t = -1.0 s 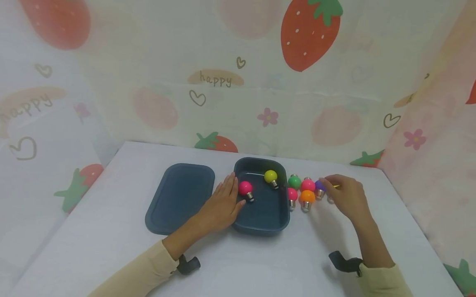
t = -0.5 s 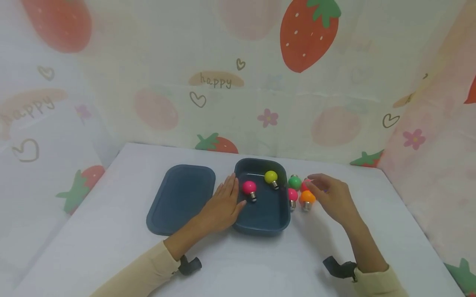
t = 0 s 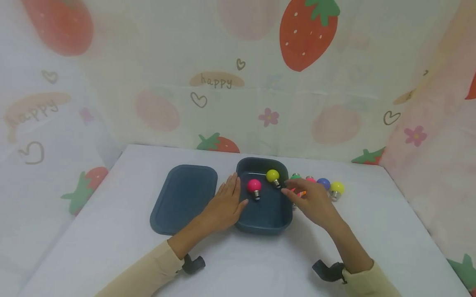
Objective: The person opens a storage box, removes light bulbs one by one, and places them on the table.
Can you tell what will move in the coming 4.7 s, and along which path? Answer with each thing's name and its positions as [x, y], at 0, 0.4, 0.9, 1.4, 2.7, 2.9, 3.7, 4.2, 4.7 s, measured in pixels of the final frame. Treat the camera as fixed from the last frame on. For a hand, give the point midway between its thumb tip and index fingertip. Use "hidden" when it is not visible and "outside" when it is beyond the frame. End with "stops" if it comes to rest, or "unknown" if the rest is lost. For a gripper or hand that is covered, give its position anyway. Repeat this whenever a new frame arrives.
pink light bulb: [254, 188] [254, 188] [254, 188] [248, 187] [257, 183] [260, 183] [279, 189] [293, 193] [308, 191]
right hand: [277, 185] [261, 183] [249, 180] [246, 180] [253, 178] [256, 179] [273, 185] [287, 189] [302, 186]

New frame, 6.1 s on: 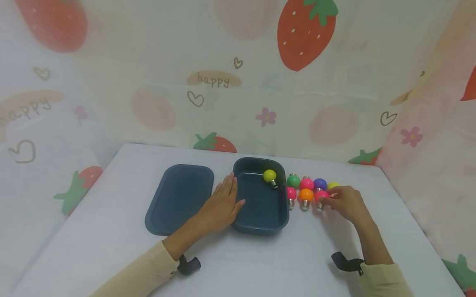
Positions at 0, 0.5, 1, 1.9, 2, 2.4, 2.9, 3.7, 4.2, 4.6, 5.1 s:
right hand: [314, 194] [312, 195] [310, 197] [314, 189] [313, 187] [306, 185] [295, 183] [280, 187] [266, 177] [261, 173] [261, 174]

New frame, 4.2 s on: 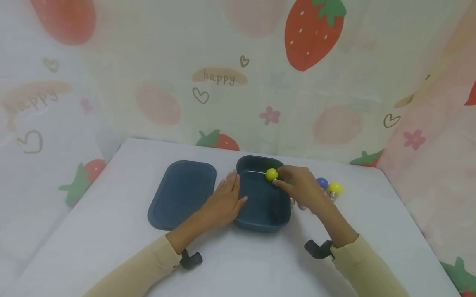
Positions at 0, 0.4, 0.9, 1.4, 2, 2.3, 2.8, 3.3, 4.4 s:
yellow light bulb: [272, 176] [272, 174] [271, 174] [268, 176] [264, 177] [263, 177] [267, 175] [280, 177] [314, 185]
right hand: [269, 176] [263, 172] [264, 173] [263, 174] [259, 175] [257, 174] [261, 172] [273, 173] [307, 181]

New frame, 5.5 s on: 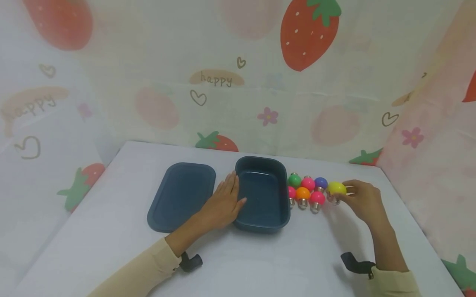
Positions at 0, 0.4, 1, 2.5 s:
yellow light bulb: [337, 192] [338, 197] [335, 203] [332, 203]
right hand: [328, 187] [329, 193] [326, 199] [327, 198]

